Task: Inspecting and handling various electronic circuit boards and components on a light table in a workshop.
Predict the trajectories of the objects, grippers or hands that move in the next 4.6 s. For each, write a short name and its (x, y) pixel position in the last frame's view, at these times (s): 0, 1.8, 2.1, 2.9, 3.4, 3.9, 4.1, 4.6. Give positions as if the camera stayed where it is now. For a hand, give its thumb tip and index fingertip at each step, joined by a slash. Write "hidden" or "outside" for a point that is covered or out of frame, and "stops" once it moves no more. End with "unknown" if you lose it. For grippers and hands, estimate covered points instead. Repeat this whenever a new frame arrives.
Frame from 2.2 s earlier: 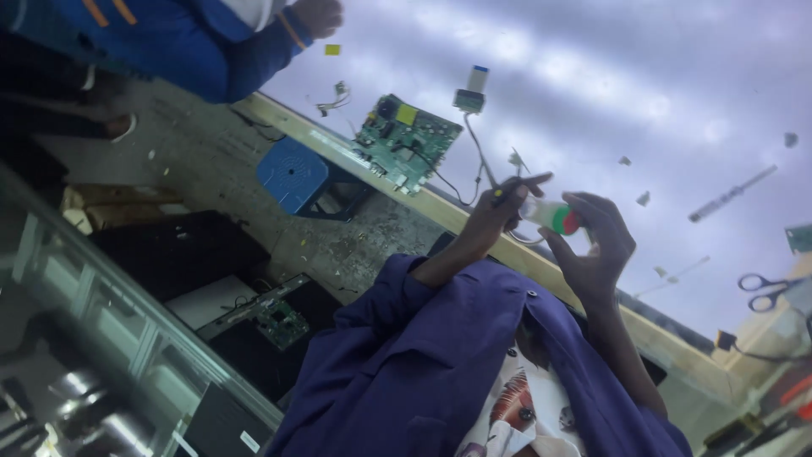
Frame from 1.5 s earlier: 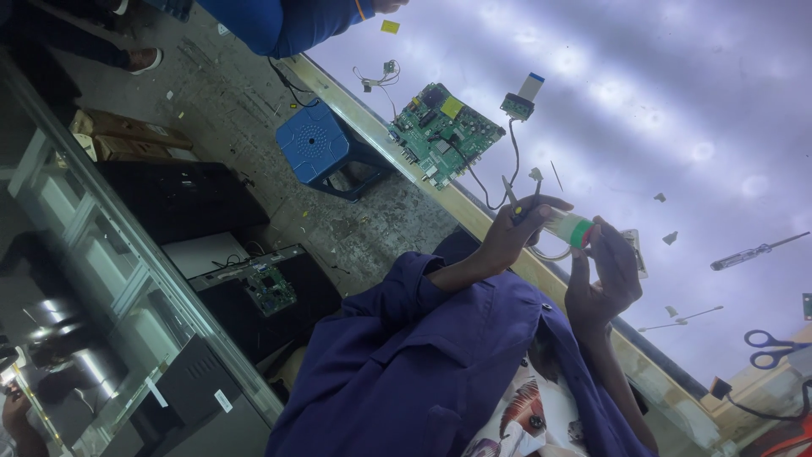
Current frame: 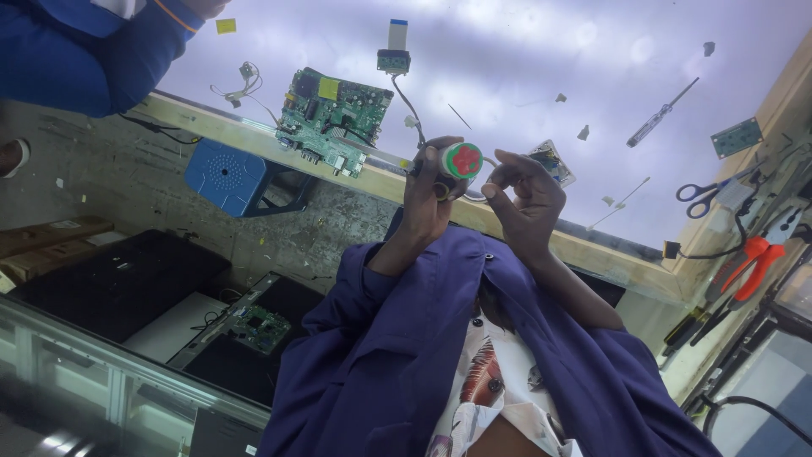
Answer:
scissors with yellow pivot: (416, 168) (418, 106) (424, 130) (429, 197) (408, 200) (419, 198) (424, 193) (441, 196)
small grey scrap: (584, 132) (584, 132) (584, 132) (584, 132) (588, 123) (582, 111) hidden hidden
small grey scrap: (561, 98) (561, 98) (561, 98) (561, 98) (561, 98) (581, 109) hidden hidden
left hand: (427, 152)/(456, 139) (450, 90)/(472, 99) (463, 119)/(481, 135) (465, 197)/(475, 207) (445, 200)/(455, 206) (457, 197)/(465, 203) (462, 196)/(468, 202) (477, 200)/(483, 205)
right hand: (483, 187)/(499, 152) outside (650, 102)/(650, 96) (636, 127)/(647, 118) (587, 122)/(589, 120) (585, 106)/(580, 109) (644, 157)/(642, 158) (613, 209)/(620, 202)

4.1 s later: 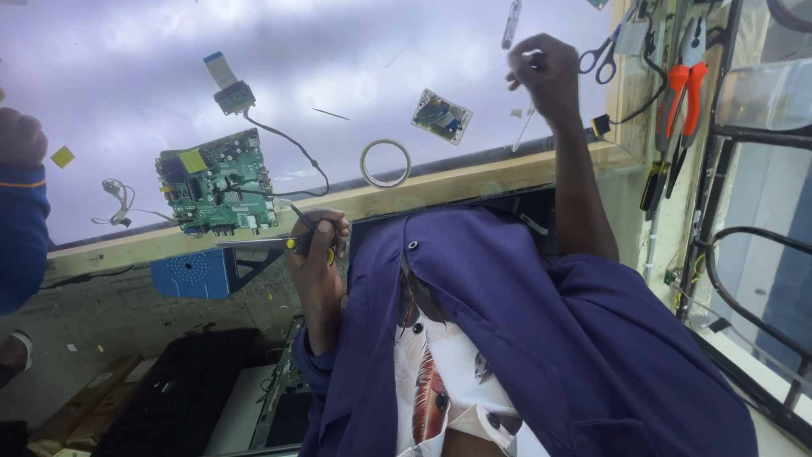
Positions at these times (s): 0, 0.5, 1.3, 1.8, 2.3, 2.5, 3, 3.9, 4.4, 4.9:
scissors with yellow pivot: (288, 242) (305, 235) (294, 241) (292, 242) (288, 242) (280, 241) (291, 234) (305, 239) (309, 226) (311, 223)
small pale scrap: (516, 113) (519, 120) (468, 121) (452, 116) hidden hidden hidden hidden hidden hidden
left hand: (329, 221)/(340, 222) (345, 216)/(357, 216) (331, 219)/(343, 218) (327, 222)/(342, 218) (324, 221)/(336, 219) (318, 220)/(330, 219) (328, 212)/(341, 212) (343, 221)/(358, 217) (349, 210)/(362, 206) (351, 206)/(365, 202)
right hand: (509, 56)/(508, 58) (514, 121)/(516, 110) (449, 123)/(452, 121) (442, 124)/(435, 116) outside outside (460, 67)/(457, 66) (540, 46)/(554, 23) (549, 72)/(576, 48) (602, 40)/(625, 37)

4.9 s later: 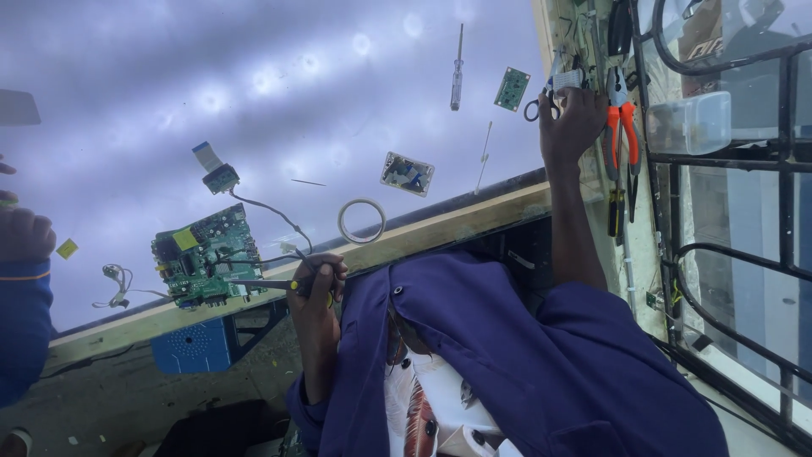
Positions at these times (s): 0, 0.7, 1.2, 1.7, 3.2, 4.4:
scissors with yellow pivot: (292, 284) (292, 287) (309, 266) (325, 253) outside outside
blue-handled scissors: (547, 94) (535, 99) (410, 172) (352, 253) outside outside
thin strip of tape: hidden (542, 50) (450, 96) (344, 182) hidden hidden
left hand: (328, 264)/(341, 260) (326, 264)/(341, 262) (350, 246)/(358, 233) (357, 233)/(370, 246) outside outside
right hand: (541, 97)/(560, 92) (532, 113)/(545, 111) (429, 188)/(420, 185) (375, 221)/(364, 198) (294, 366)/(269, 386) (335, 196)/(331, 196)

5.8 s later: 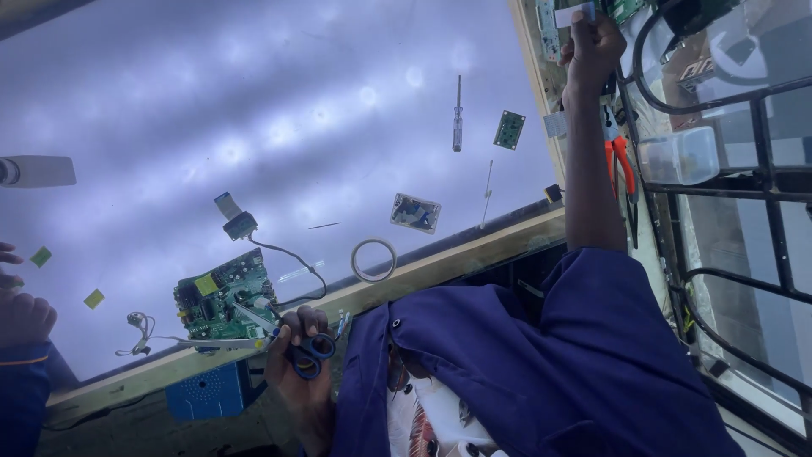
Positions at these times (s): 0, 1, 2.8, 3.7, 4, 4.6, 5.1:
scissors with yellow pivot: (258, 344) (260, 335) (258, 336) (260, 341) (292, 312) (279, 303) (287, 312)
blue-handled scissors: (294, 345) (298, 338) (301, 338) (304, 345) (334, 312) (321, 304) (332, 321)
black cable with flat connector: (593, 163) (593, 163) (593, 163) (574, 137) (423, 209) (322, 266) (324, 293)
narrow circuit board with white ribbon cable: (562, 20) (692, 65) hidden hidden hidden hidden hidden
left hand: (286, 331)/(294, 347) (289, 324)/(295, 338) (286, 325)/(294, 339) (292, 327)/(298, 343) (323, 289)/(337, 300) (306, 281)/(324, 278) (307, 302)/(326, 306)
right hand: (578, 17)/(573, 31) (710, 68)/(708, 66) unknown

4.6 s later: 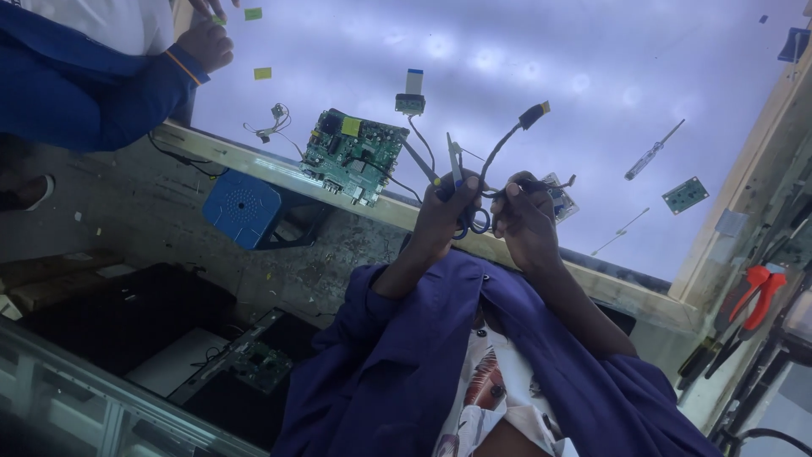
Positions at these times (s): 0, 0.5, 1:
scissors with yellow pivot: (435, 180) (440, 190) (420, 193)
blue-handled scissors: (466, 207) (465, 225) (443, 223)
black cable with flat connector: (497, 178) (487, 208) (458, 203)
left hand: (474, 180)/(483, 189) (467, 194)/(470, 210) (443, 198)/(448, 211)
right hand: (512, 187)/(507, 188) (483, 198)/(491, 197) (461, 195)/(466, 186)

